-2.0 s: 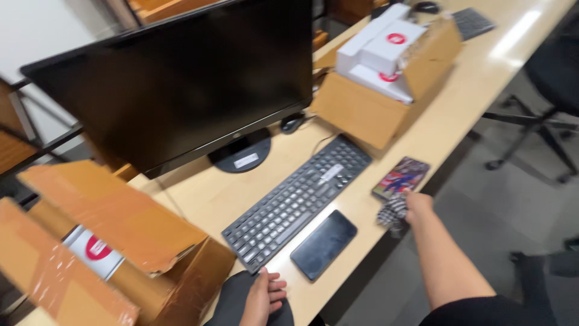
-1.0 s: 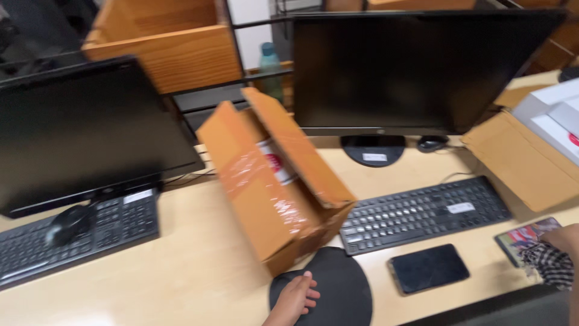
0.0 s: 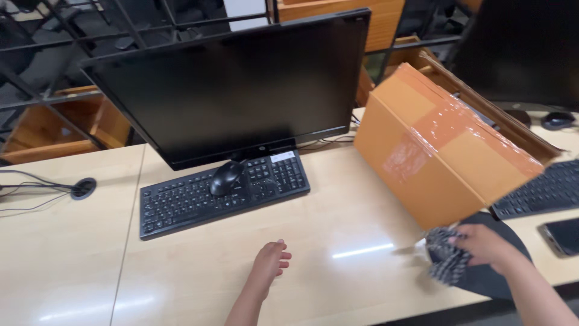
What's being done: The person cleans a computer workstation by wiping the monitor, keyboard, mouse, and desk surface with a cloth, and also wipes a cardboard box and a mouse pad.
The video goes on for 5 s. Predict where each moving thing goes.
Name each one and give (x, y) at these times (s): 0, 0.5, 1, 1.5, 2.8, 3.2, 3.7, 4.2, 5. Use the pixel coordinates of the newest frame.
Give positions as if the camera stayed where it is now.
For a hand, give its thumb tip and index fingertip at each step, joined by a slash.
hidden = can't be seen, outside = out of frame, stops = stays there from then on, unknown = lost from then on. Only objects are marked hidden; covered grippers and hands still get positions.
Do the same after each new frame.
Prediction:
black and white checkered cloth: (446, 255) (350, 204) (335, 245) (260, 218) (290, 229) (308, 234) (349, 235) (388, 230) (314, 212)
black wired mouse: (226, 177) (226, 177) (229, 180) (252, 202) (286, 192) (285, 184) (335, 202) (374, 198) (366, 192)
left hand: (280, 242)/(285, 248) (262, 219)/(263, 220) (240, 197)/(207, 178) (255, 222)/(245, 197) (293, 207)/(280, 200) (297, 195)/(275, 190) (333, 237)/(318, 211) (303, 226)/(298, 221) (260, 227)/(259, 225)
right hand: (451, 240)/(448, 238) (366, 213)/(355, 200) (337, 250)/(339, 239) (274, 230)/(269, 207) (301, 196)/(296, 190) (313, 221)/(308, 212) (342, 205)/(338, 210) (381, 203)/(382, 209) (306, 230)/(296, 216)

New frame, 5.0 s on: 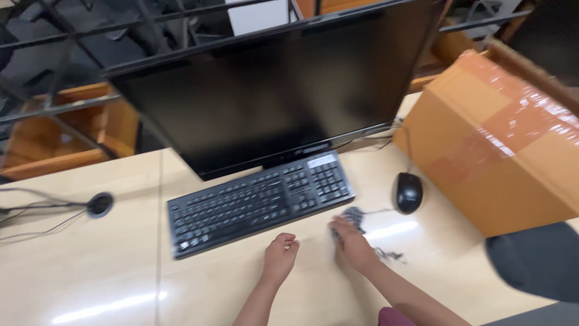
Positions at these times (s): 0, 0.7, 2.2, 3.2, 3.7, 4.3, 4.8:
black and white checkered cloth: (351, 220) (318, 230) (195, 231) (235, 205) (209, 228) (303, 187) (218, 240)
black keyboard with white corner label: (261, 204) (264, 208) (249, 216) (262, 215) (266, 217) (264, 224) (272, 240)
left hand: (296, 242)/(292, 238) (190, 260)/(180, 250) (179, 274)/(170, 264) (183, 256)/(172, 234) (175, 242)/(189, 241) (177, 243)/(193, 244) (178, 246)/(187, 252)
right hand: (344, 240)/(332, 225) (317, 240)/(318, 221) (200, 260)/(189, 247) (248, 224)/(233, 212) (220, 255)/(202, 246) (303, 214)/(295, 198) (236, 262)/(214, 255)

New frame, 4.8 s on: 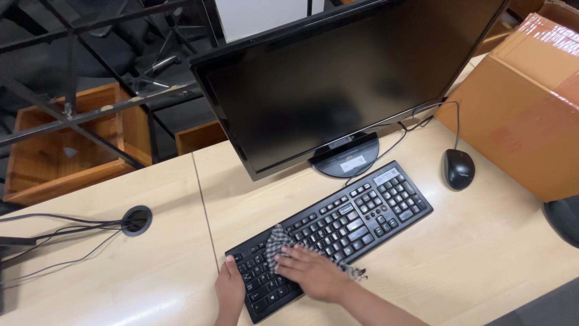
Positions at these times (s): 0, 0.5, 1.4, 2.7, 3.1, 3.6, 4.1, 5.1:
black and white checkered cloth: (280, 246) (372, 175) (422, 187) (298, 237) (301, 256) (308, 253) (319, 232) (301, 245)
black keyboard with white corner label: (329, 239) (341, 235) (331, 232) (347, 235) (347, 235) (348, 237) (344, 237) (329, 235)
left hand: (229, 257)/(236, 261) (244, 257)/(243, 265) (292, 294)/(254, 250) (261, 244)/(266, 233) (284, 305)/(276, 288) (271, 300)/(260, 279) (260, 295)/(246, 274) (285, 313)/(246, 268)
right hand: (303, 266)/(279, 262) (375, 201)/(365, 186) (411, 203)/(412, 189) (332, 229)/(319, 218) (347, 265)/(332, 257) (271, 298)/(263, 270) (275, 260)/(279, 227) (276, 294)/(266, 268)

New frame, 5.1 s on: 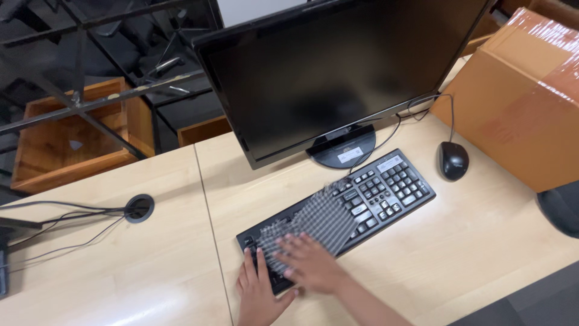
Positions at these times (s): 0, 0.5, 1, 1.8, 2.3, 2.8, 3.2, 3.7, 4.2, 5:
black and white checkered cloth: (309, 228) (368, 207) (390, 165) (342, 240) (265, 258) (321, 190) (404, 179) (414, 192) (377, 255) (206, 42)
black keyboard with white corner label: (337, 219) (340, 219) (333, 226) (333, 229) (326, 223) (341, 222) (317, 223) (317, 206) (293, 195) (278, 201)
left hand: (295, 292)/(258, 249) (304, 284)/(257, 244) (296, 282)/(239, 247) (280, 269)/(247, 256) (253, 290)/(230, 268) (225, 300)/(212, 274) (248, 281)/(247, 277) (223, 236)/(215, 242) (245, 238)/(236, 235) (187, 82)/(172, 78)
right hand: (286, 273)/(277, 250) (339, 229)/(333, 213) (366, 179)/(377, 159) (332, 284)/(320, 258) (276, 321)/(264, 311) (307, 204)/(312, 191) (400, 187)/(407, 182) (414, 204)/(420, 209) (378, 252)/(377, 252) (175, 71)/(181, 57)

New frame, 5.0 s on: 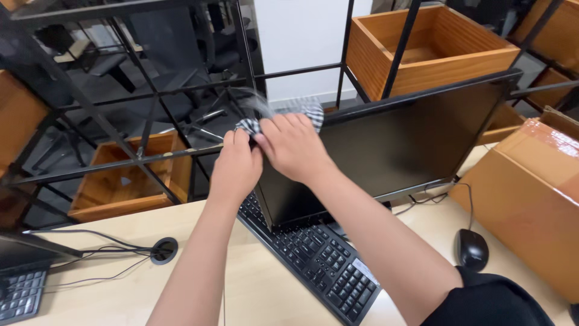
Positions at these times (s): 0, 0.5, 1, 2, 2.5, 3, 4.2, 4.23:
black and white checkered cloth: (285, 118) (344, 113) (516, 73) (281, 224) (370, 118) (374, 206) (406, 241) (418, 236)
right hand: (257, 137)/(263, 126) (340, 125)/(347, 112) (523, 72)/(521, 69) (297, 232)/(287, 225) (350, 150)/(366, 119) (358, 217)/(373, 196) (413, 256)/(408, 238) (419, 253)/(418, 235)

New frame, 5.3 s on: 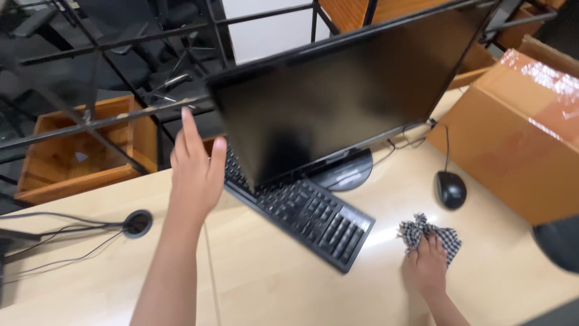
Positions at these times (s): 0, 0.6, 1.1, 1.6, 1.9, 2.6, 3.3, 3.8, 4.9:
black and white checkered cloth: (429, 237) (379, 288) (283, 253) (162, 196) (180, 173) (252, 227) outside (270, 315) (228, 254)
left hand: (222, 143)/(185, 113) (177, 286)/(160, 272) (157, 297)/(143, 274) (132, 306)/(121, 284) (134, 302)/(123, 281) (140, 287)/(130, 264) (138, 285)/(127, 265) (128, 290)/(117, 271) (128, 305)/(115, 281)
right hand: (413, 248)/(423, 232) (365, 303)/(376, 285) (273, 271)/(278, 252) (145, 215)/(138, 198) (163, 182)/(174, 164) (238, 225)/(252, 210) outside (252, 321)/(265, 299) (205, 255)/(222, 236)

